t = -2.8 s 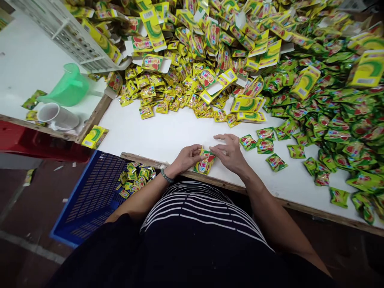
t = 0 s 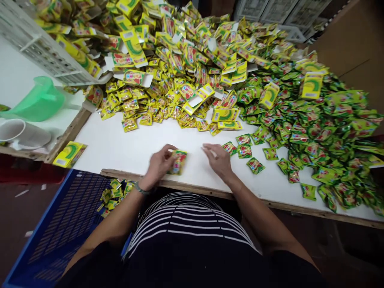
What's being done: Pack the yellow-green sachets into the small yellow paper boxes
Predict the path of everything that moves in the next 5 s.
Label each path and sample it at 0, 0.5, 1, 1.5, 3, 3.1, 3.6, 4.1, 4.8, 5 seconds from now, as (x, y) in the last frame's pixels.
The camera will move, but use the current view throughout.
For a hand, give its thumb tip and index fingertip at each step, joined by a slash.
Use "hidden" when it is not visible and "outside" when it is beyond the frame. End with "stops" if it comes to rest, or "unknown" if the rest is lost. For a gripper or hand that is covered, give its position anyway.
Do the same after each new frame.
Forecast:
small yellow paper box: (177, 162) (134, 157) stops
small yellow paper box: (226, 114) (226, 114) (212, 124) (187, 152) (195, 167) (196, 167) (195, 170) (193, 171) (186, 173) (188, 171)
green sachet: (230, 149) (230, 149) (230, 149) hidden (225, 152) (225, 152) (206, 158) (202, 159) (190, 163) hidden
yellow sachet: (214, 129) (214, 129) (212, 132) (210, 134) (204, 157) (204, 157) hidden hidden hidden hidden
left hand: (178, 156)/(176, 152) (184, 140)/(184, 133) (204, 131)/(208, 121) (189, 143)/(187, 142) (198, 157)/(196, 159) (197, 157)/(196, 160) (199, 160)/(197, 161) (199, 164)/(195, 162) (193, 166)/(189, 161) (190, 165)/(183, 156)
right hand: (205, 148)/(202, 146) (228, 133)/(224, 126) (211, 126)/(209, 129) (209, 138)/(213, 127) (226, 151)/(234, 152) (221, 151)/(231, 153) (202, 157)/(211, 157) (201, 156)/(205, 157) (194, 162)/(190, 164) (198, 157)/(197, 154)

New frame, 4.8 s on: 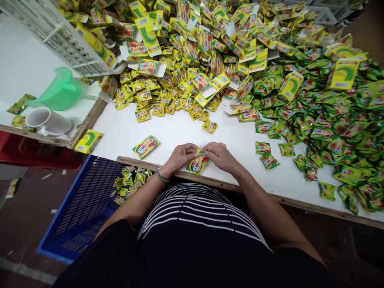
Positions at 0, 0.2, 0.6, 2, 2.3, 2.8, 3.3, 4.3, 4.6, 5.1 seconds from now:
small yellow paper box: (197, 163) (199, 161) (196, 162) (197, 162) (192, 160) (148, 143) stops
small yellow paper box: (241, 109) (241, 109) (241, 109) (241, 109) (241, 109) (241, 109) (241, 109) (241, 109) (241, 109) (233, 110)
yellow sachet: (210, 126) (210, 126) (210, 126) (210, 126) (210, 126) (210, 126) (221, 130) (229, 130) (244, 121) (250, 121)
green sachet: (263, 148) (263, 148) (263, 148) (263, 148) (263, 148) (263, 148) (249, 144) (240, 129) (257, 122) (265, 120)
left hand: (205, 156)/(201, 152) (202, 154)/(195, 146) (199, 155)/(198, 148) (200, 154)/(200, 149) (190, 148)/(191, 148) (192, 119)/(186, 122) (224, 133)/(219, 127) (234, 126)/(228, 129) (250, 121)/(240, 121) (225, 109)/(233, 109)
right hand: (205, 153)/(201, 154) (210, 147)/(209, 145) (203, 154)/(203, 152) (205, 155)/(200, 152) (199, 152)/(195, 151) (257, 125)/(259, 125) (244, 140)/(247, 139) (232, 126)/(237, 125) (246, 120)/(243, 121) (264, 118)/(262, 122)

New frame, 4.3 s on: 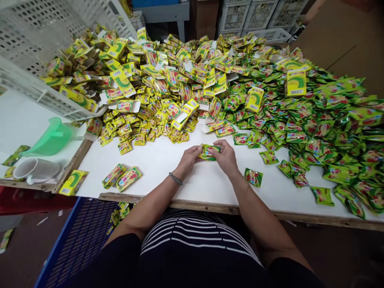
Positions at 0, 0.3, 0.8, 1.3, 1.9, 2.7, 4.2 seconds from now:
small yellow paper box: (215, 126) (215, 126) (209, 130) (203, 162) (200, 157) (200, 162) (196, 162)
small yellow paper box: (225, 131) (225, 131) (225, 131) (214, 161) (219, 162) stops
yellow sachet: (205, 152) (215, 142) (224, 139) (213, 148) (218, 143) (207, 153) hidden
green sachet: (212, 151) (226, 143) (236, 138) (219, 148) (231, 143) (214, 153) hidden
left hand: (207, 148)/(205, 150) (220, 143)/(214, 142) (201, 131)/(209, 129) (202, 151)/(191, 146) (205, 159)/(200, 153) (206, 161)/(204, 155) (201, 157)/(194, 147)
right hand: (208, 148)/(214, 144) (218, 140)/(218, 140) (236, 135)/(238, 137) (213, 146)/(215, 147) (219, 143)/(218, 142) (209, 152)/(208, 152) (202, 154)/(198, 150)

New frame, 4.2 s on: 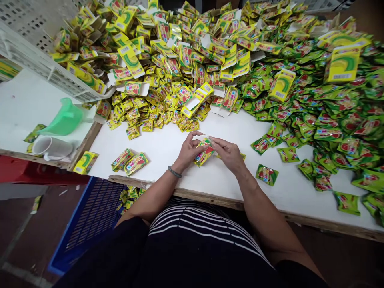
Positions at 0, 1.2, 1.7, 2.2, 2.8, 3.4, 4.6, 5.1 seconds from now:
small yellow paper box: (204, 152) (174, 149) (151, 152) stops
small yellow paper box: (230, 154) (230, 154) (238, 159) (205, 155) (205, 155) (205, 155) (215, 153) (209, 153)
green sachet: (261, 145) hidden (241, 143) (228, 143) (227, 141) (222, 145) (228, 140) (230, 139)
left hand: (211, 147)/(204, 136) (182, 142)/(181, 140) (223, 159)/(235, 154) (183, 124)/(183, 123) (224, 142)/(219, 141) (222, 149)/(214, 148) (220, 152)/(214, 145) (215, 147)/(213, 144)
right hand: (212, 143)/(208, 139) (247, 133)/(241, 136) (238, 140)/(243, 136) (225, 141)/(226, 140) (226, 137)/(225, 137) (221, 143)/(217, 139) (225, 137)/(231, 138) (227, 136)/(231, 138)

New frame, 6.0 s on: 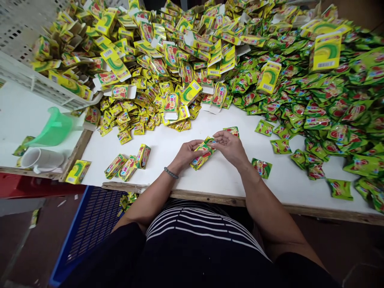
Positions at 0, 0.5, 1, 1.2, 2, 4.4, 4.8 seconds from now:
small yellow paper box: (202, 156) (201, 157) (197, 151) (194, 151) (200, 154) (148, 147) (148, 147)
small yellow paper box: (181, 114) (181, 114) (181, 114) (181, 114) (181, 114) (197, 116) (198, 116)
green sachet: (232, 132) (232, 132) (232, 132) (232, 132) (232, 132) (225, 132) (220, 135)
left hand: (210, 153)/(207, 144) (209, 154)/(207, 145) (201, 142)/(197, 137) (199, 141)/(196, 137) (206, 149)/(199, 138) (194, 125)/(185, 124) (202, 136)/(197, 137)
right hand: (209, 143)/(213, 138) (204, 145)/(203, 142) (202, 144)/(203, 139) (201, 144)/(204, 145) (205, 143)/(204, 142) (222, 130)/(224, 131) (217, 134)/(218, 134)

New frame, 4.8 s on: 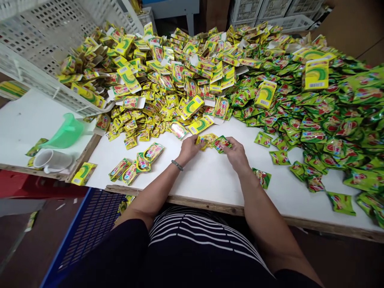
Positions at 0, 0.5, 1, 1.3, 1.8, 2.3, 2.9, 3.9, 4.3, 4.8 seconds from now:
small yellow paper box: (178, 130) (178, 130) (178, 130) (176, 128) (190, 142) (204, 156) (207, 155) (203, 159) (200, 155) (200, 156)
green sachet: (221, 144) (216, 150) (210, 150) (213, 148) (221, 141) (223, 141) (220, 143) hidden hidden hidden
yellow sachet: (202, 143) (204, 149) (206, 153) (208, 152) (211, 142) (213, 142) (215, 146) hidden hidden hidden
left hand: (204, 144)/(199, 145) (209, 155)/(209, 149) (207, 152)/(209, 150) (188, 141)/(195, 128) (190, 142)/(187, 139) (208, 151)/(204, 147) (206, 152)/(206, 147) unknown
right hand: (219, 143)/(220, 143) (213, 150)/(214, 146) (209, 148)/(211, 148) (209, 148)/(212, 148) (218, 141)/(223, 142) (221, 140)/(225, 140) (218, 141)/(222, 143) (208, 145)/(207, 153) (207, 147)/(206, 148) (207, 148)/(205, 146)

